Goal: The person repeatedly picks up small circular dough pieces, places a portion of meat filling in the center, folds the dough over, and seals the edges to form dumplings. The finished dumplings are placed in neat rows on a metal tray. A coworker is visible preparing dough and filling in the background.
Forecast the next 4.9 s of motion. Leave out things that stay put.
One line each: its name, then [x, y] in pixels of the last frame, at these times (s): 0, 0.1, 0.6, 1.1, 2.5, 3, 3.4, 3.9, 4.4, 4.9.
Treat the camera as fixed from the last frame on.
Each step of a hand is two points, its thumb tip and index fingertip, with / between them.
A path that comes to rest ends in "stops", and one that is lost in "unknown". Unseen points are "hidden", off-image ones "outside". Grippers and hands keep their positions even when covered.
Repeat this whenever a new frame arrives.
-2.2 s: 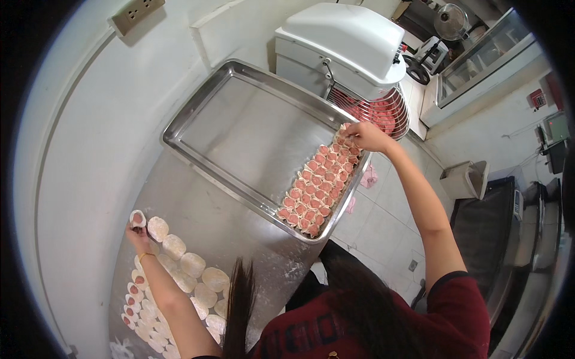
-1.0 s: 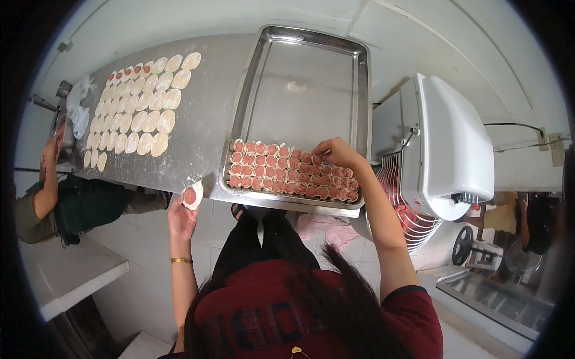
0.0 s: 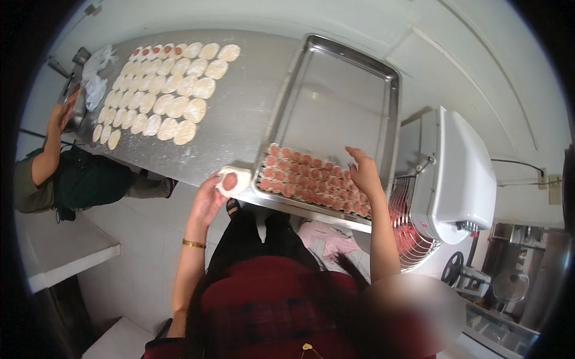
dough wrapper with meat filling: [231, 181] [232, 177] [223, 166] [223, 168] [227, 175] [227, 175] [225, 174] [230, 174] [230, 175] [307, 151]
left hand: [217, 176]/[226, 170] [218, 170]/[228, 163] [209, 160]/[213, 158] [213, 169]/[216, 165] [229, 182]/[226, 169] [229, 183]/[224, 173] [229, 182]/[224, 174] [224, 179]/[222, 170] [224, 180]/[223, 173] [206, 182]/[206, 175]
right hand: [349, 162]/[348, 144] [319, 156]/[316, 140] [239, 168]/[239, 164] [232, 173]/[232, 165] [239, 174]/[235, 168] [234, 175]/[230, 172] [237, 175]/[230, 170] [242, 177]/[235, 166] [238, 178]/[231, 166] [312, 157]/[309, 142]

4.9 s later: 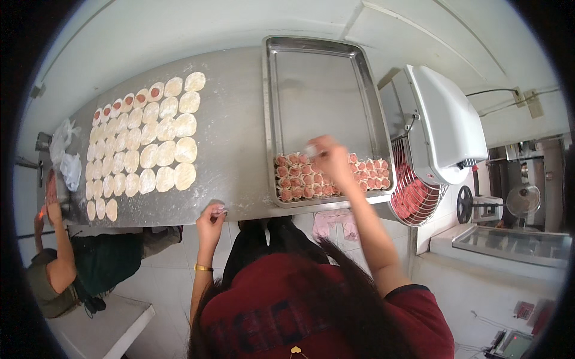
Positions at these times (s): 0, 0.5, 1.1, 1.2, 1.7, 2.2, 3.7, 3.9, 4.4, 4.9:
dough wrapper with meat filling: [311, 151] [358, 155] [358, 156] [357, 156] [355, 155] [356, 156] hidden hidden hidden hidden
dough wrapper with meat filling: [98, 115] [98, 115] [98, 115] [98, 115] [98, 115] [98, 115] [98, 115] [98, 115] [100, 117] [164, 137]
left hand: [223, 214]/[221, 207] [226, 215]/[225, 208] [232, 218]/[231, 211] [232, 218]/[231, 211] [231, 217]/[230, 209] [233, 216]/[232, 209] [100, 137]/[99, 138] [100, 128]/[99, 132] [99, 119]/[101, 117] [165, 140]/[175, 130]
right hand: [317, 155]/[310, 143] [361, 159]/[354, 150] [362, 159]/[352, 152] [363, 158]/[353, 151] [364, 155]/[350, 151] [365, 155]/[352, 149] [286, 151]/[276, 142] [274, 164]/[266, 155] [256, 161]/[249, 150] [187, 143]/[187, 139]

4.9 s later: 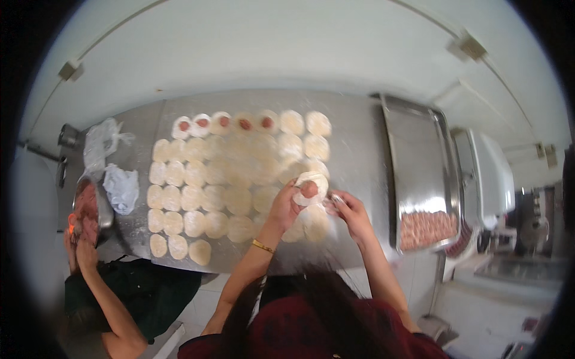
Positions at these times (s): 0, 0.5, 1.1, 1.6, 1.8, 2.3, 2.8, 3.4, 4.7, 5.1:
dough wrapper with meat filling: [309, 189] [353, 248] [361, 250] [364, 252] [363, 254] [363, 255] [364, 254] [364, 256] [398, 226] [440, 204]
left hand: [297, 188]/[306, 178] [337, 244]/[338, 239] [345, 250]/[345, 245] [352, 255]/[349, 250] [351, 255]/[350, 253] [356, 258]/[353, 249] [358, 256]/[352, 251] [358, 258]/[354, 252] [328, 263]/[327, 255] [310, 272]/[310, 266]
right hand: [335, 200]/[328, 193] [360, 241]/[356, 239] [360, 246]/[357, 238] [365, 247]/[361, 237] [364, 250]/[359, 240] [366, 248]/[361, 243] [367, 249]/[362, 245] [367, 252]/[362, 249] [397, 229]/[395, 220] [441, 208]/[440, 201]

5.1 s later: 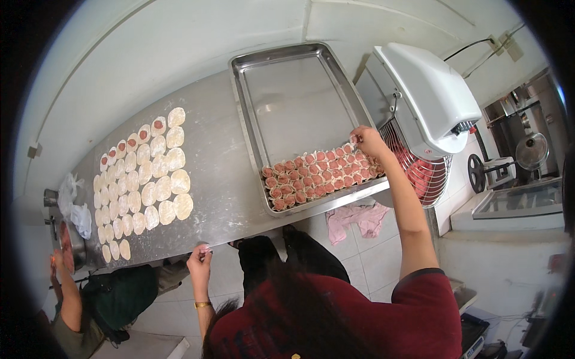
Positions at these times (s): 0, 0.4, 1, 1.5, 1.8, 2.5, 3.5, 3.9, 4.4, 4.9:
dough wrapper with meat filling: [355, 139] [356, 146] [356, 146] hidden hidden hidden [345, 150] stops
dough wrapper with meat filling: [104, 161] [104, 161] [104, 161] [104, 161] [104, 161] [109, 163] [230, 224] [230, 222] [218, 215] [221, 212]
left hand: [208, 253]/[206, 247] [212, 252]/[211, 246] [213, 253]/[211, 247] [189, 239]/[188, 234] [121, 187]/[119, 185] [106, 166]/[108, 165] [220, 221]/[222, 216] [228, 227]/[230, 217] [217, 219]/[217, 216] [221, 220]/[212, 208]
right hand: [359, 143]/[352, 135] [360, 149]/[350, 143] [363, 148]/[349, 141] [363, 148]/[356, 134] [336, 140]/[324, 130] [288, 178]/[278, 169] [238, 213]/[238, 213] [242, 216]/[238, 210] [231, 216]/[229, 203] [238, 214]/[234, 200]

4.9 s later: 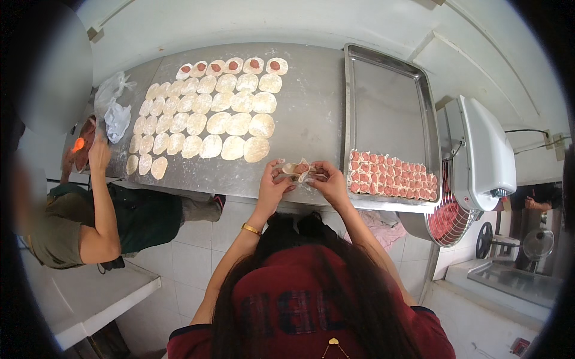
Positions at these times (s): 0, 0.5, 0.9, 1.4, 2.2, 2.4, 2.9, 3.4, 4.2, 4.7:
dough wrapper with meat filling: [300, 171] [300, 179] [302, 187] [305, 188] [305, 185] [305, 184] [307, 182] [309, 178] [303, 178] [425, 160]
left hand: [292, 178]/[286, 164] [298, 185]/[294, 176] [296, 195]/[297, 181] [301, 194]/[299, 187] [304, 191]/[300, 182] [305, 192]/[302, 182] [303, 190]/[304, 179] [303, 185]/[303, 174] [296, 168]/[304, 171] [300, 161]/[304, 160]
right hand: [309, 179]/[310, 166] [311, 182]/[308, 171] [311, 188]/[309, 181] [316, 194]/[312, 183] [316, 187]/[312, 181] [314, 189]/[309, 180] [316, 190]/[313, 176] [317, 186]/[315, 173] [309, 183]/[304, 171] [420, 166]/[420, 154]

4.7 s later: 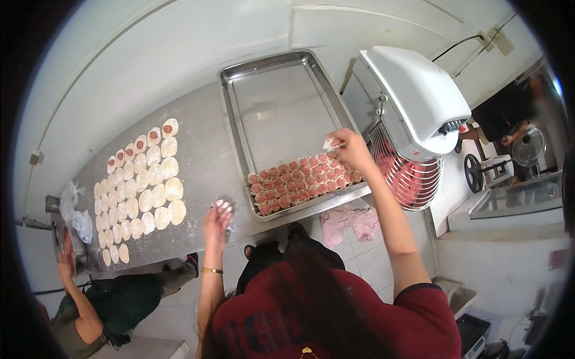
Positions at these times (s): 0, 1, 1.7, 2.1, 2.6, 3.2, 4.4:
dough wrapper with meat filling: [332, 144] [346, 148] [347, 146] [346, 149] [346, 144] [344, 146] hidden
left hand: [214, 206]/[220, 202] [216, 224]/[215, 218] [217, 224]/[216, 217] [217, 223]/[216, 217] [218, 224]/[217, 217] [220, 225]/[219, 219] [116, 168]/[115, 167]
right hand: [333, 152]/[326, 140] [352, 147]/[341, 144] [352, 142]/[345, 139] [352, 149]/[346, 146] [348, 139]/[343, 136] [342, 144]/[346, 145] [237, 169]/[233, 164]

